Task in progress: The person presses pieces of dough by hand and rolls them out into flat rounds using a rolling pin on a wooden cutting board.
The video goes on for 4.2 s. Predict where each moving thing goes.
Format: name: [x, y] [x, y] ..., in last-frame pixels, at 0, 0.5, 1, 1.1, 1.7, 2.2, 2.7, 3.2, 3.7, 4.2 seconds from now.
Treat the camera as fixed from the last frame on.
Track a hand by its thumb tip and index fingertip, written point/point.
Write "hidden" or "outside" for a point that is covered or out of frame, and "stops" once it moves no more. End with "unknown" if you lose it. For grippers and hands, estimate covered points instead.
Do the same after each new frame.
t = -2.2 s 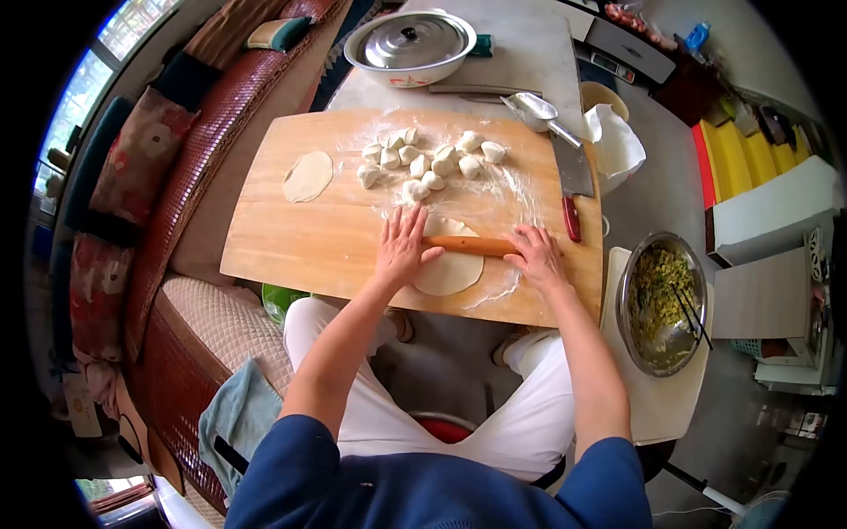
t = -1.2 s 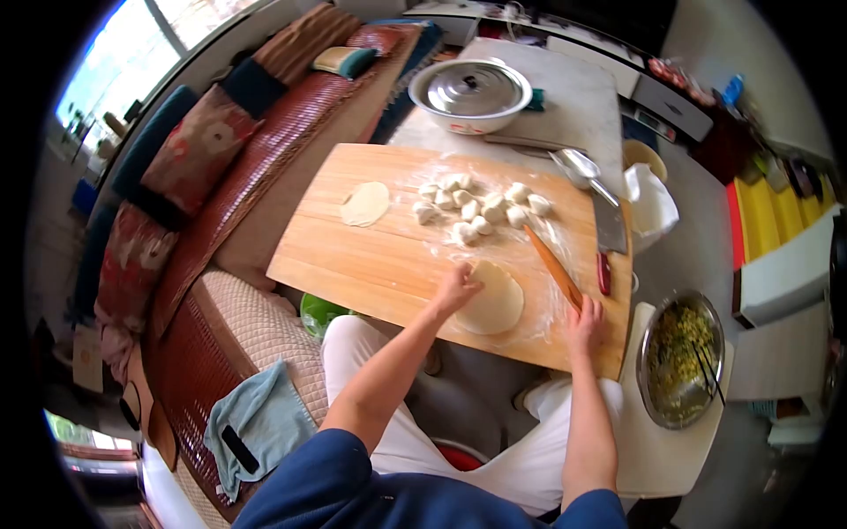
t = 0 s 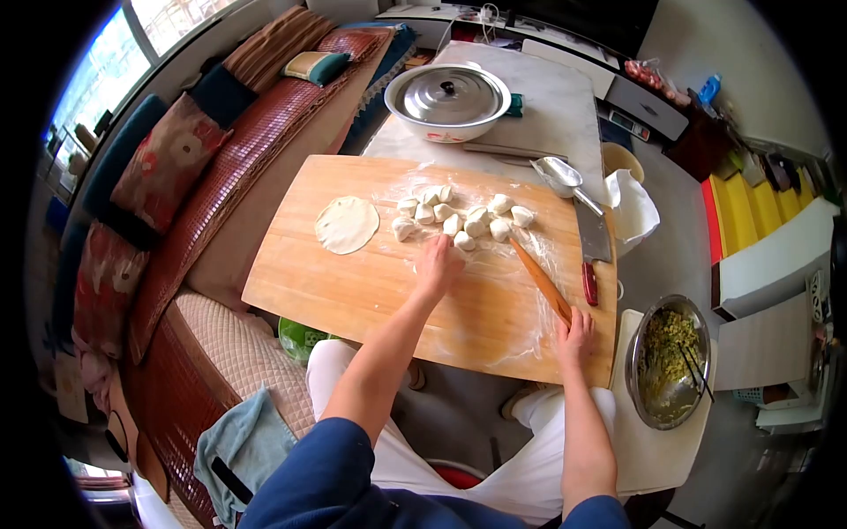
wooden rolling pin: [543, 282] [543, 283] [542, 283] [545, 284] [581, 270] [588, 267] [562, 273] [552, 276] stops
piece of white dough: [442, 247] [466, 275] [488, 301] [492, 307] [540, 276] [528, 288] [516, 301] [502, 314] [512, 326] [507, 307]
left hand: [460, 263]/[454, 242] [496, 299]/[494, 287] [516, 301]/[511, 266] [515, 289]/[508, 260] [539, 299]/[544, 278] [542, 332]/[555, 311] [524, 308]/[524, 277] [484, 307]/[478, 286] [491, 331]/[483, 301] [468, 278]/[468, 266]
right hand: [561, 321]/[573, 306] [561, 322]/[574, 307] [561, 321]/[573, 306] [563, 324]/[576, 309] [584, 317]/[597, 308] [587, 312]/[598, 306] [573, 315]/[586, 305] [567, 314]/[581, 305] stops

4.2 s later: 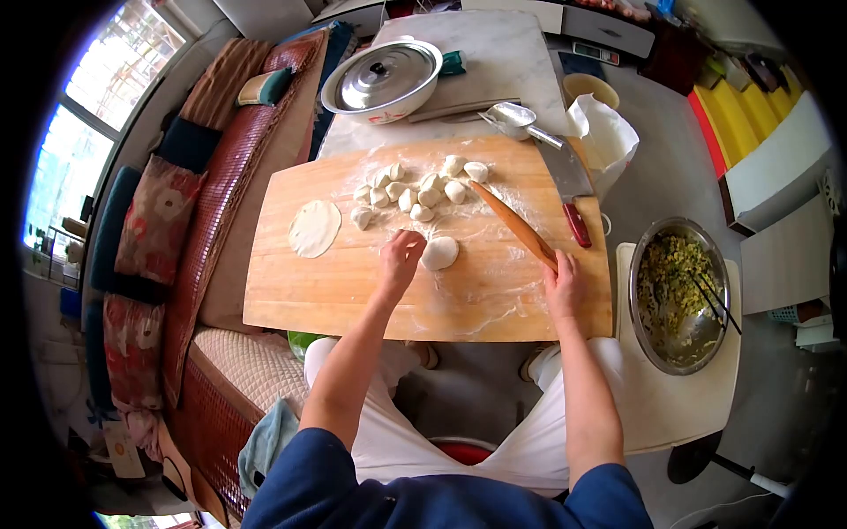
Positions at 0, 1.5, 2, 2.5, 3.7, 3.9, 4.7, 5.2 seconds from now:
wooden rolling pin: [515, 226] [466, 274] [469, 291] [475, 306] [509, 233] stops
piece of white dough: [439, 253] [439, 253] [439, 253] [439, 253] [406, 267] [388, 238] [425, 261] [465, 261]
left hand: [429, 250]/[426, 238] [444, 298]/[424, 250] [440, 325]/[422, 276] [443, 343]/[427, 297] [409, 261]/[404, 255] [403, 245]/[399, 239] [426, 265]/[424, 259] [484, 262]/[472, 231]
right hand: [544, 264]/[557, 250] [509, 283]/[507, 257] [513, 300]/[512, 280] [517, 313]/[519, 293] [543, 273]/[553, 256] stops

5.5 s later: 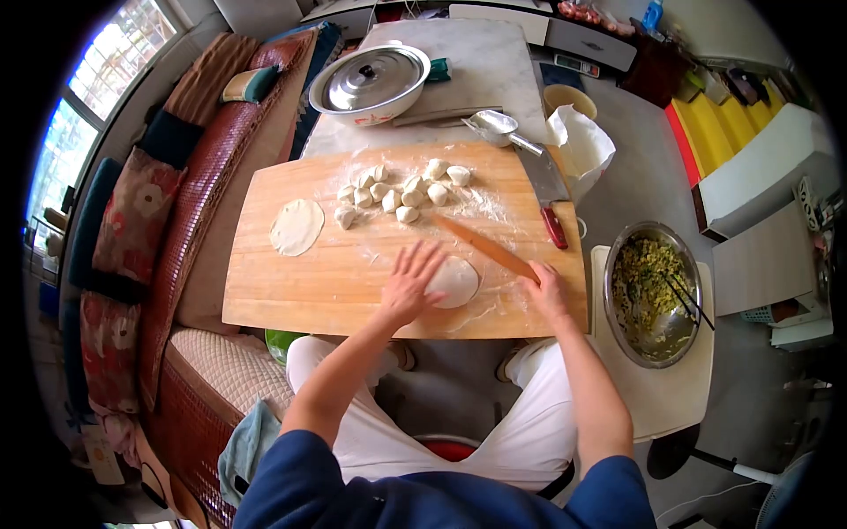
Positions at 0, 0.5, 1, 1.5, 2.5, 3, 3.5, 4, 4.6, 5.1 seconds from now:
wooden rolling pin: [488, 249] [461, 263] [464, 270] [465, 275] [482, 228] [459, 290] [461, 290] [456, 279] [492, 248] [454, 251]
piece of white dough: [451, 282] [451, 282] [451, 282] [451, 282] [427, 268] [427, 280] [427, 280] [427, 280] [434, 283] [429, 274]
left hand: [445, 298]/[445, 253] [439, 283]/[418, 240] [443, 300]/[423, 256] [438, 310]/[418, 264] [434, 259]/[409, 233] [426, 323]/[412, 281] [432, 337]/[413, 288] unknown
right hand: [518, 280]/[525, 264] [503, 267]/[500, 248] [506, 269]/[502, 253] [504, 270]/[498, 256] [514, 254]/[523, 244] [499, 295]/[502, 279] [501, 287]/[499, 269] [498, 282]/[493, 257] [526, 276]/[531, 259] [493, 252]/[493, 234]

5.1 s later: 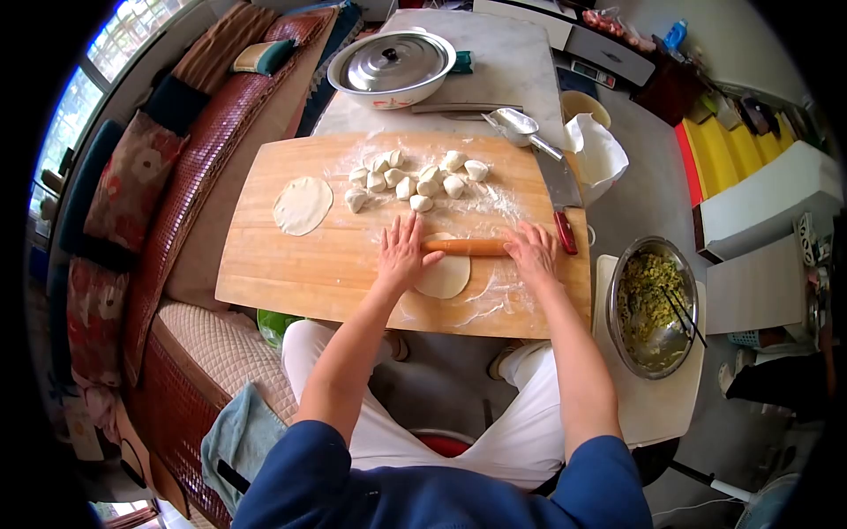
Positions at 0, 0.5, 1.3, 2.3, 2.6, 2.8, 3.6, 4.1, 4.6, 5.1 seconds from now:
wooden rolling pin: [467, 246] [491, 254] [469, 249] [488, 267] [474, 256] [477, 268] [493, 261] [477, 258] [521, 234] [460, 252]
piece of white dough: [439, 267] [442, 270] [447, 272] [447, 272] [447, 272] [447, 272] [447, 272] [447, 272] [462, 274] [453, 272]
left hand: [441, 262]/[418, 221] [431, 256]/[411, 225] [442, 267]/[421, 225] [439, 289]/[435, 251] [445, 275]/[427, 234] [450, 298]/[434, 254] [438, 283]/[438, 246] [443, 272]/[429, 234] [478, 291]/[476, 253] [429, 265]/[407, 227]
right hand: [505, 251]/[507, 233] [531, 279]/[535, 261] [507, 251]/[506, 232] [532, 288]/[535, 269] [510, 258]/[507, 239] [515, 275]/[510, 253] [529, 284]/[534, 266] [512, 264]/[512, 242] [553, 271]/[562, 256] [497, 251]/[497, 236]

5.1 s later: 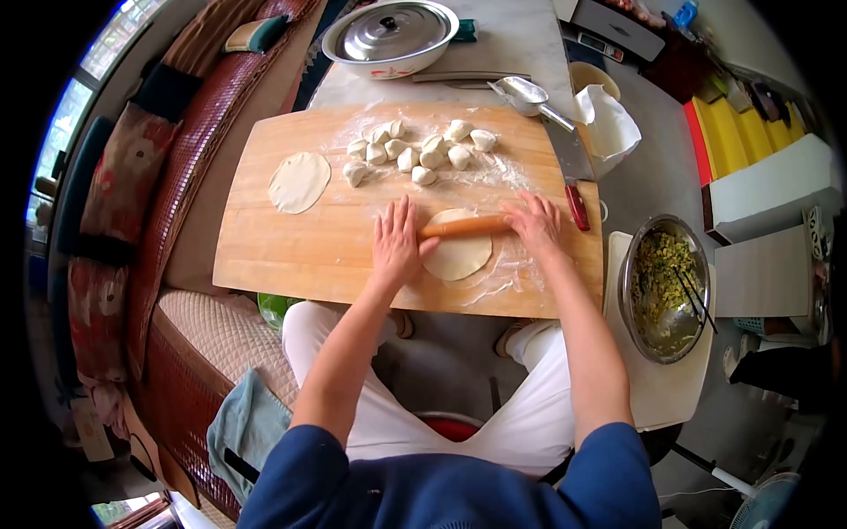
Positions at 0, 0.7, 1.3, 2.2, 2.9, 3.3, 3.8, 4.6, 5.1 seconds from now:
wooden rolling pin: [467, 226] [476, 259] [474, 256] [482, 272] [463, 229] [472, 253] [495, 244] [478, 235] [521, 234]
left hand: [434, 241]/[410, 201] [443, 302]/[432, 248] [443, 294]/[427, 244] [451, 307]/[437, 257] [419, 215]/[394, 188] [434, 261]/[416, 223] [420, 226]/[385, 200] [444, 260]/[429, 216] [447, 261]/[425, 225]
right hand: [506, 226]/[506, 210] [515, 257]/[515, 240] [511, 256]/[511, 238] [516, 271]/[513, 252] [501, 227]/[500, 208] [507, 256]/[506, 235] [538, 258]/[543, 239] [519, 231]/[520, 212] [553, 259]/[561, 245]

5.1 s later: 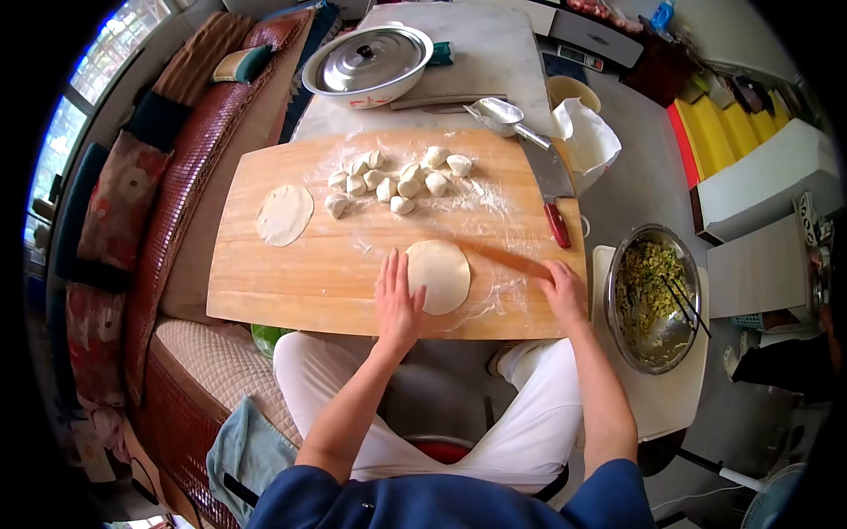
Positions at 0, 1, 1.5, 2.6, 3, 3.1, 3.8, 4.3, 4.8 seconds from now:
wooden rolling pin: [500, 257] [528, 198] [517, 204] [512, 206] [511, 207] [511, 207] [510, 208] [450, 275] [444, 271]
piece of white dough: [435, 276] [470, 215] [433, 264] [441, 272] [455, 279] [469, 274] [448, 271] [428, 276] [428, 276]
left hand: [426, 289]/[402, 255] [485, 223]/[484, 218] [421, 292]/[427, 283] [435, 259]/[430, 235] [450, 268]/[451, 250] [464, 269]/[464, 255] [475, 282]/[470, 242] [415, 314]/[399, 272] [418, 304]/[393, 261]
right hand: [534, 280]/[541, 265] [543, 250]/[553, 244] [539, 252]/[548, 245] [537, 252]/[548, 245] [536, 252]/[547, 245] [535, 252]/[547, 245] [533, 252]/[547, 244] [492, 273]/[491, 256] [485, 265]/[483, 250]

